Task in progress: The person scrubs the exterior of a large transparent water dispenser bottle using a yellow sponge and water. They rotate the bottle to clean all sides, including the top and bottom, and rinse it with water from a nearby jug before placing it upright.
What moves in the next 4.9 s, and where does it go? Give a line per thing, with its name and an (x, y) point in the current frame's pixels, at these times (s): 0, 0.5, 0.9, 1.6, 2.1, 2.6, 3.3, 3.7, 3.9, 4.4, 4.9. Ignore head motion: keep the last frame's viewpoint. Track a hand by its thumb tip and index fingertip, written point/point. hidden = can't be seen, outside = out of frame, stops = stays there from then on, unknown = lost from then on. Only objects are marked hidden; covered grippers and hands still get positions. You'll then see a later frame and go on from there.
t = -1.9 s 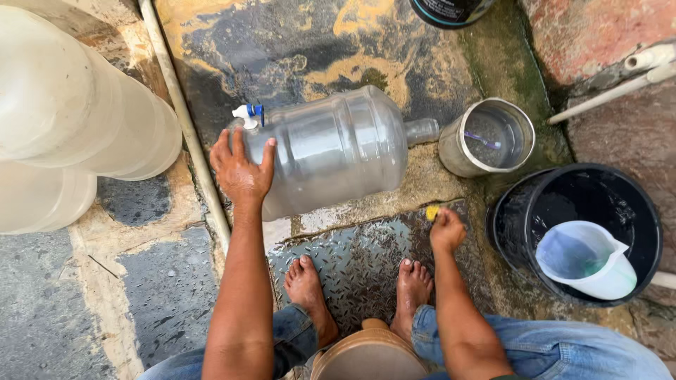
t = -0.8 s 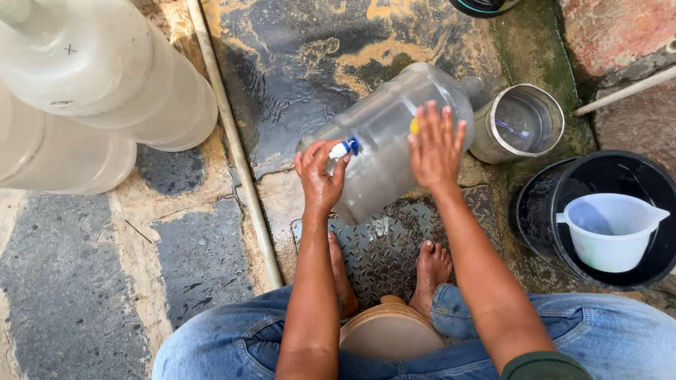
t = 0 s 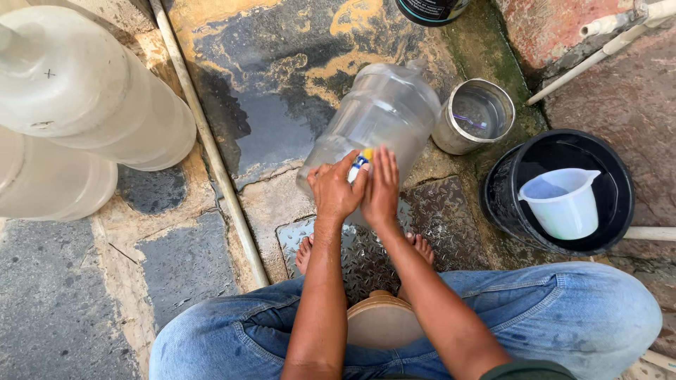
transparent water bottle with blue tap: (375, 129) (330, 133) (351, 142) (366, 176) (373, 156) (372, 156) (379, 164) (382, 149) (382, 151) (387, 151) (383, 145)
small yellow sponge: (368, 154) hidden hidden (419, 124) (402, 161) (404, 157) (407, 150) (385, 197) (440, 139) (425, 124) (405, 167)
left hand: (366, 170)/(356, 152) (355, 165)/(345, 162) (375, 202)/(374, 190) (272, 195)/(255, 185) (427, 124)/(402, 87) (434, 108)/(394, 78) (409, 139)/(386, 101) (413, 139)/(380, 99) (405, 132)/(373, 96) stops
right hand: (368, 170)/(378, 147) (366, 202)/(367, 179) (416, 166)/(409, 165) (423, 136)/(421, 120) (388, 189)/(408, 154) (381, 221)/(396, 182) (397, 190)/(411, 154) (382, 236)/(390, 202) (445, 156)/(443, 140) (432, 137)/(429, 130) (391, 192)/(388, 182)

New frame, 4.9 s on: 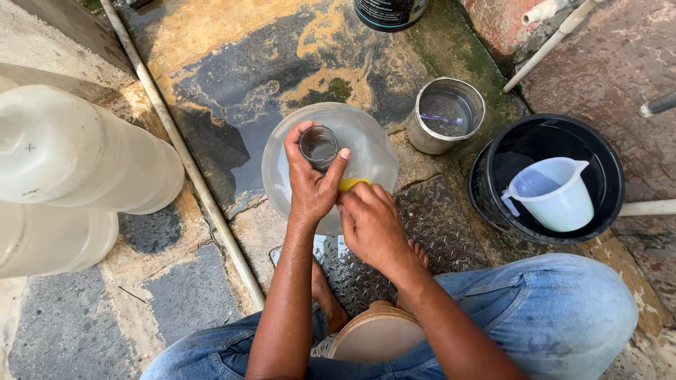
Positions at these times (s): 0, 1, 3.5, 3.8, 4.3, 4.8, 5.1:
transparent water bottle with blue tap: (330, 167) (323, 175) (377, 186) (279, 190) (301, 200) (308, 200) (313, 206)
small yellow sponge: (354, 184) (349, 191) hidden (319, 162) (290, 174) (307, 168) (304, 178)
left hand: (346, 153)/(309, 125) (327, 169)/(315, 119) (402, 171)/(378, 156) (186, 191)/(157, 198) (197, 217)/(186, 219) (204, 213)/(188, 209) (203, 204)/(199, 202)
right hand: (345, 210)/(341, 201) (344, 197)/(349, 184) unknown

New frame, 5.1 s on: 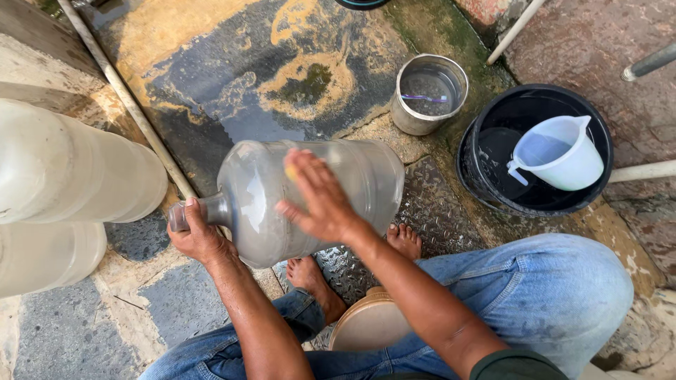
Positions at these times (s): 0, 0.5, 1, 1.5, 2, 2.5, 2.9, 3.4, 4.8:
transparent water bottle with blue tap: (304, 198) (308, 185) (314, 192) (309, 198) (312, 198) (313, 189) (302, 191) (297, 190) (310, 193)
small yellow sponge: (290, 171) (298, 172) (313, 169) (354, 156) (386, 152) (397, 162) (406, 169) hidden (361, 142)
left hand: (189, 206)/(186, 203) (211, 223)/(203, 215) (221, 229)/(206, 217) (214, 222)/(205, 210) (214, 216)/(204, 205) (216, 227)/(193, 216) (199, 214)/(177, 206) (215, 217)/(188, 207) (256, 209)/(224, 195)
right hand: (298, 197)/(307, 157) (301, 208)/(309, 165) (313, 193)/(331, 154) (339, 181)/(360, 148) (388, 160)/(389, 146) (424, 154)/(402, 162) (424, 146)/(393, 159) (381, 161)/(388, 161) (365, 146)/(361, 130)

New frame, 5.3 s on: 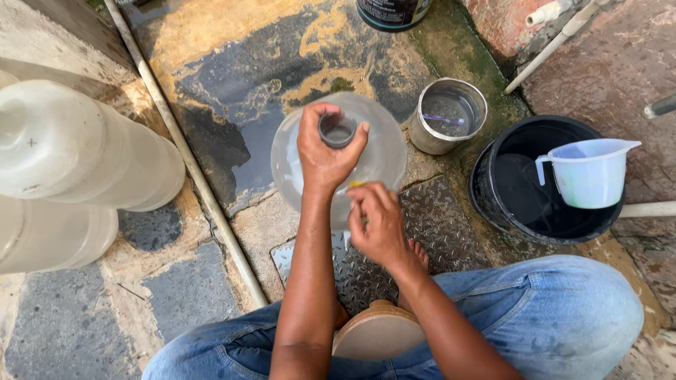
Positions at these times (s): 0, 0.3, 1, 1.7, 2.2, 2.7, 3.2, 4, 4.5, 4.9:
transparent water bottle with blue tap: (339, 158) (371, 168) (299, 185) (305, 189) (305, 181) (294, 194) (289, 198) (297, 215) (347, 180) (344, 149)
small yellow sponge: (356, 186) (425, 110) (353, 154) (351, 146) (329, 119) (321, 127) (368, 138) (284, 204) (354, 113) (364, 187)
left hand: (368, 128)/(341, 112) (401, 181)/(395, 147) (252, 185)/(224, 181) (244, 212)/(213, 200) (238, 213)/(205, 199) (213, 201)/(182, 183) (202, 208)/(173, 199) (204, 223)/(177, 216) (299, 146)/(280, 131) (364, 117)/(336, 101)
right hand: (360, 202)/(356, 188) (422, 117)/(417, 100) (359, 161)/(353, 149) (347, 165)/(347, 155) (401, 132)/(403, 132) (333, 139)/(321, 132) (366, 145)/(369, 136) (287, 203)/(277, 174) (339, 109)/(325, 103) (358, 178)/(367, 139)

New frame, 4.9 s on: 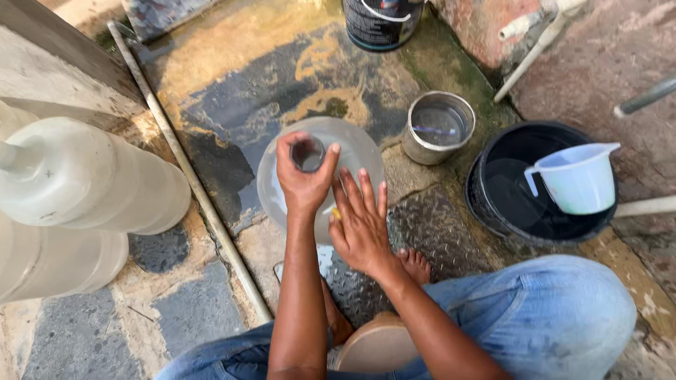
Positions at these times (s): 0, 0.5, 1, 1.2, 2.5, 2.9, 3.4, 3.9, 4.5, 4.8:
transparent water bottle with blue tap: (320, 177) (345, 187) (330, 186) (340, 178) (327, 164) (324, 164) (317, 154) (305, 168) (295, 204) (302, 205)
small yellow sponge: (336, 213) (405, 134) hidden hidden (391, 55) (498, 151) (416, 143) (341, 135) (362, 172) (291, 200)
pale blue plastic jug: (578, 178) (578, 178) (579, 187) (547, 185) (455, 50) (542, 168) stops
left hand: (336, 146)/(310, 133) (352, 200)/(339, 173) (351, 178)/(328, 155) (368, 171)/(345, 150) (411, 122)/(384, 97) (387, 118)/(358, 106) (359, 104)/(331, 98) (266, 173)/(245, 154) (204, 190)/(186, 185) (208, 198)/(190, 190)
right hand: (337, 203)/(343, 166) (402, 118)/(393, 111) (555, 171)/(591, 166) (525, 181)/(538, 160) (455, 36)/(419, 14) (494, 140)/(514, 124) (340, 173)/(351, 137) (357, 136)/(347, 121) (363, 176)/(357, 159) (307, 215)/(304, 182)

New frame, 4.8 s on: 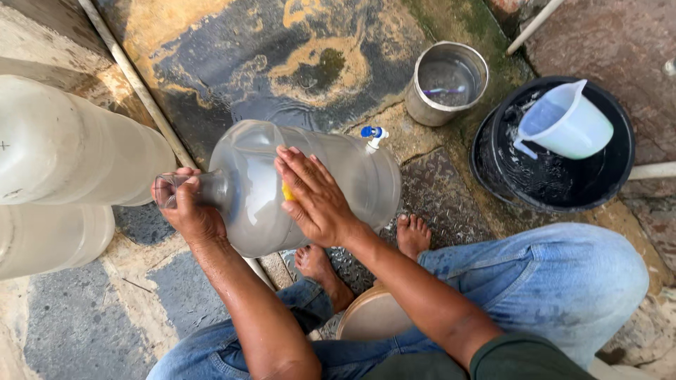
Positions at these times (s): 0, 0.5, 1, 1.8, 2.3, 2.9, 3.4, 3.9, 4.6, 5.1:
transparent water bottle with blue tap: (298, 188) (296, 196) (281, 176) (408, 11) outside outside outside (377, 119) (357, 133) (372, 124)
small yellow sponge: (287, 191) (383, 204) (424, 170) outside hidden hidden hidden (456, 53) (368, 105) (296, 147)
left hand: (192, 185)/(171, 177) (181, 188)/(159, 184) (171, 138)/(102, 118) (303, 164)/(288, 129) (382, 115)/(363, 88) (367, 112)/(343, 82) (264, 122)/(242, 82) (306, 138)/(286, 101) (306, 183)/(283, 131) (302, 175)/(294, 135)
right hand: (305, 202)/(300, 164) (399, 183)/(381, 186) (396, 161)/(376, 168) outside (373, 125)/(359, 122) (364, 118)/(349, 118) (444, 71)/(424, 64) (468, 37)/(440, 34) (345, 133)/(327, 84) (317, 169)/(295, 108)

